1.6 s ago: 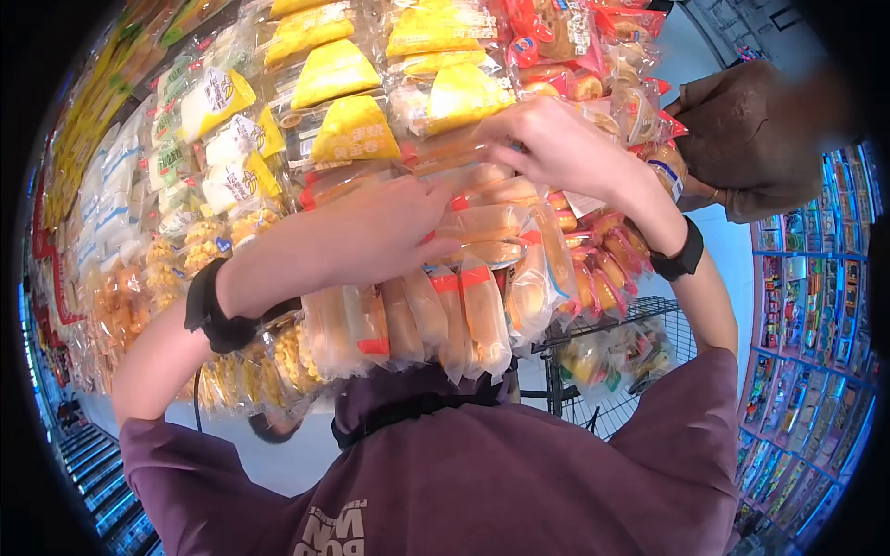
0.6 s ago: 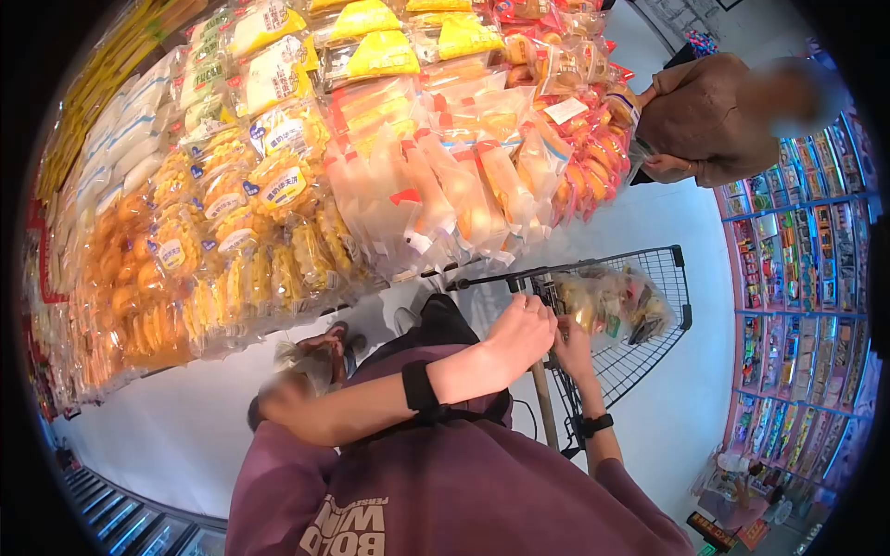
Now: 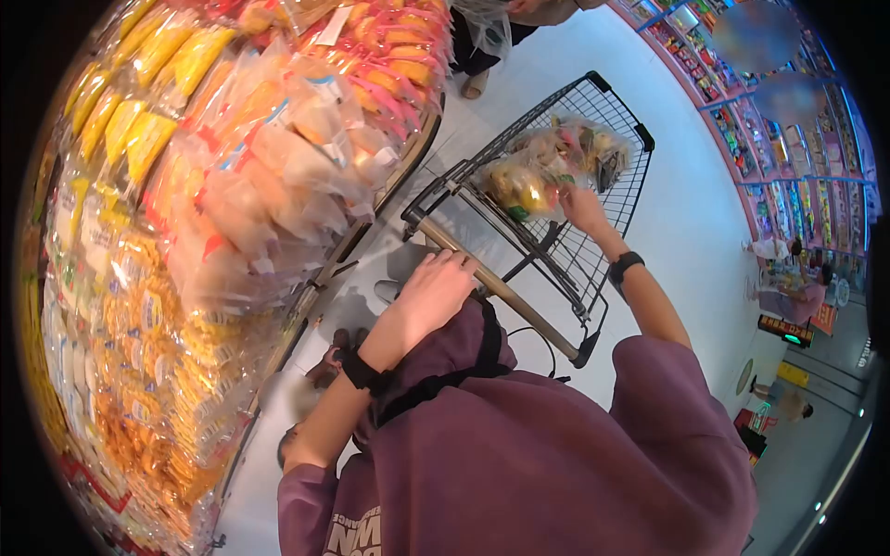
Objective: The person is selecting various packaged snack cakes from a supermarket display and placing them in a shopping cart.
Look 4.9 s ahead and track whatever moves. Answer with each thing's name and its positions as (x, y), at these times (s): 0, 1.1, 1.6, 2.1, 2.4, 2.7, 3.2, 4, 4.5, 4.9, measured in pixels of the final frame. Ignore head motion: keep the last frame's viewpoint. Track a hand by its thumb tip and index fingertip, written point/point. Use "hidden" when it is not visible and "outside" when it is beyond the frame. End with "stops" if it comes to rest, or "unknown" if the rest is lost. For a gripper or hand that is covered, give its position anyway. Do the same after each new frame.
yellow cake roll packet: (528, 192) (550, 172) (456, 81) (273, 140) (261, 143) (255, 143) (227, 168) (212, 161) (213, 154) (218, 162)
left hand: (472, 287)/(470, 266) (478, 226)/(473, 216) (445, 132)/(412, 100) (184, 195)/(231, 183) (165, 196)/(218, 185) (169, 184)/(207, 176) (199, 225)/(168, 188) (176, 214)/(168, 189) (175, 216)/(153, 184) (178, 228)/(145, 180)
right hand: (560, 195)/(562, 193) (541, 179)/(556, 174) (468, 66)/(457, 60) (320, 50)/(286, 71) (307, 43)/(276, 67) (279, 76)/(268, 76) (254, 171)/(233, 95) (213, 163)/(210, 99) (235, 152)/(224, 89) (257, 118)/(219, 86)

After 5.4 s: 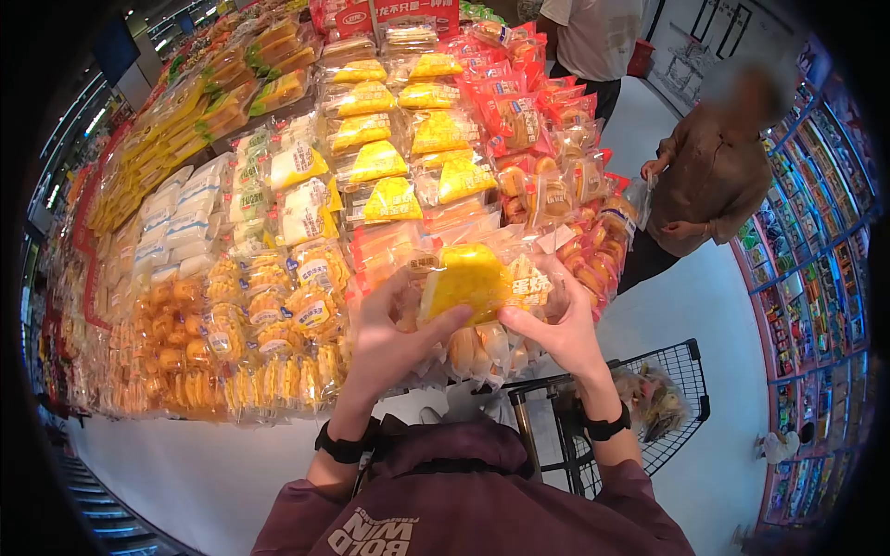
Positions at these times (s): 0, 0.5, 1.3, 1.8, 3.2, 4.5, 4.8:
yellow cake roll packet: (480, 284) (458, 300) (394, 279) (404, 262) (419, 137) (370, 166) (366, 170)
left hand: (460, 309)/(438, 280) (436, 322)/(415, 293) (364, 296)/(358, 255) (392, 265)/(377, 222) (367, 277)/(363, 254) (351, 274)/(352, 248) (345, 278)/(344, 251)
right hand: (501, 314)/(514, 261) (501, 302)/(512, 246) (422, 258)/(389, 226) (439, 248)/(405, 209) (418, 136)/(421, 112) (372, 175)/(348, 145) (380, 175)/(348, 159)

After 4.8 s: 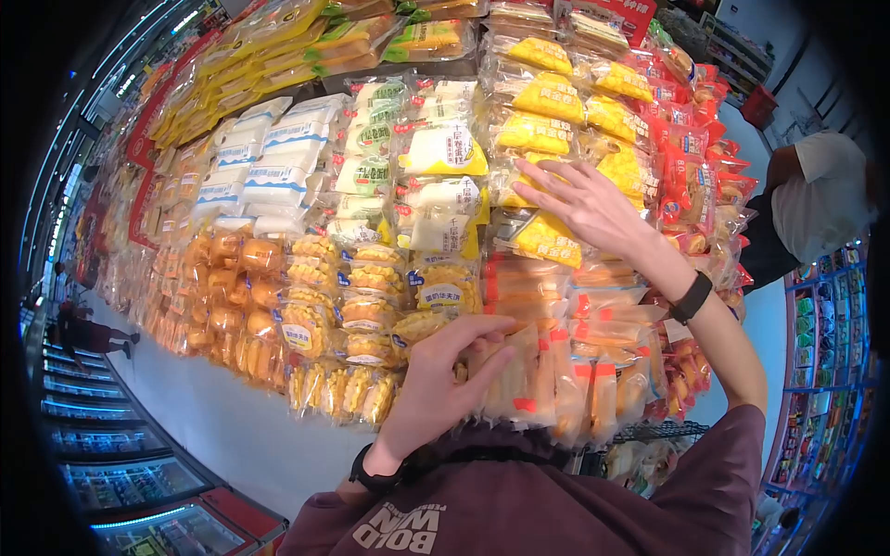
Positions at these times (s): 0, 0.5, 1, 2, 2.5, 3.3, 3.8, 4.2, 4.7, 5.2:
white and blue cake packet: hidden hidden hidden hidden hidden hidden hidden hidden (622, 472) (670, 464)
left hand: (503, 354)/(511, 321) (501, 366)/(508, 335) (500, 389)/(501, 358) (548, 489)/(570, 479) (559, 484)/(563, 480) (558, 468)/(556, 464) (552, 463)/(560, 463) (559, 467)/(563, 465) (552, 470)/(552, 466) (633, 487)/(644, 450)
right hand: (554, 209)/(522, 175) (557, 202)/(529, 166) (559, 207)/(542, 172) (555, 486)/(572, 480) (558, 484)/(569, 481) (624, 480)/(622, 482) (609, 464)/(622, 454) (613, 453)/(618, 449) (612, 468)/(630, 471) (653, 485)/(691, 453)

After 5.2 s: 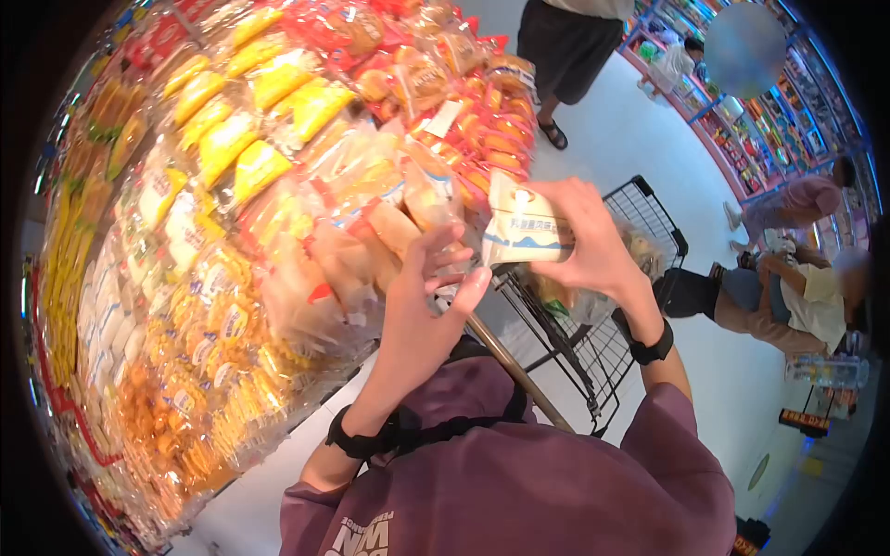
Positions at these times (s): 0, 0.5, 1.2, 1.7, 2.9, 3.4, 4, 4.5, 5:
white and blue cake packet: (526, 222) (191, 287) (143, 302) (149, 291) (156, 294) (155, 296) (159, 321) (141, 303) (150, 311)
left hand: (485, 277)/(461, 233) (184, 312)/(193, 285) (134, 330)/(131, 303) (151, 333)/(130, 303) (126, 316)/(148, 298) (122, 321)/(148, 299) (165, 345)/(136, 325) (158, 348)/(130, 335) (156, 348)/(162, 330)
right hand: (538, 260)/(530, 190) (201, 285)/(202, 193) (154, 303)/(145, 254) (170, 301)/(147, 253) (155, 271)/(160, 242) (154, 253)/(159, 241) (186, 314)/(154, 289) (158, 277)/(166, 233) (130, 315)/(139, 286)

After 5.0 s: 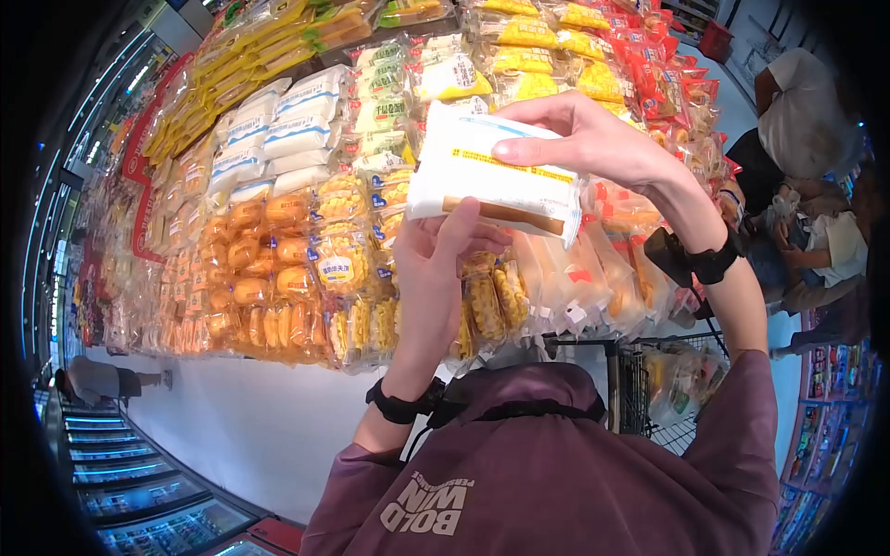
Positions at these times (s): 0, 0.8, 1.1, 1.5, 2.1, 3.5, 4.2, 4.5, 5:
white and blue cake packet: (496, 171) (472, 194) (452, 201) (430, 202) (416, 217) (319, 69) (319, 89) (319, 85) (314, 74)
left hand: (468, 206)/(473, 196) (440, 229)/(456, 214) (441, 237)/(443, 217) (416, 240)/(421, 220) (421, 245)/(394, 217) (294, 333)/(276, 313) (287, 327)/(271, 307) (281, 337)/(265, 318) (350, 362)/(336, 344)
right hand: (500, 155)/(479, 138) (454, 152)/(445, 153) (424, 150)/(424, 163) (394, 135)/(401, 159) (383, 142)/(390, 159) (302, 64)/(311, 55) (282, 89)/(289, 79) (282, 83)/(291, 77) (273, 122)/(274, 94)

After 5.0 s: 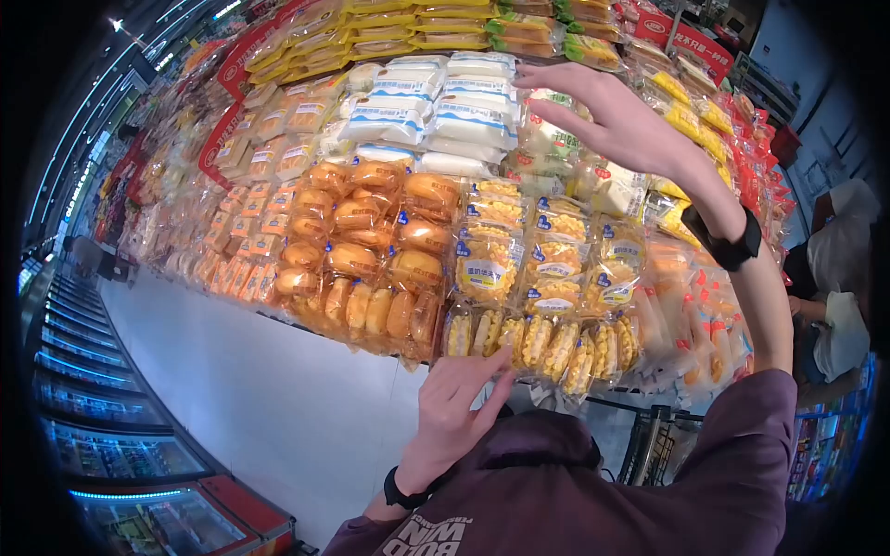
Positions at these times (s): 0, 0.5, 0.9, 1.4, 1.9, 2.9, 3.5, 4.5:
pink round cake packet: hidden hidden hidden hidden hidden (685, 461) (722, 389) (622, 311)
left hand: (503, 375)/(508, 354) (640, 456)/(652, 441) (659, 468)/(673, 456) (652, 461)/(657, 453) (649, 458)/(652, 453) (655, 457)/(657, 450) (710, 398)/(710, 376) (609, 334)/(594, 303)
right hand: (542, 109)/(528, 78) (695, 436)/(693, 446) (649, 456)/(640, 458) (664, 467)/(667, 466) (692, 469)/(694, 467) (679, 462)/(682, 466) (733, 387)/(740, 373) (635, 326)/(645, 289)

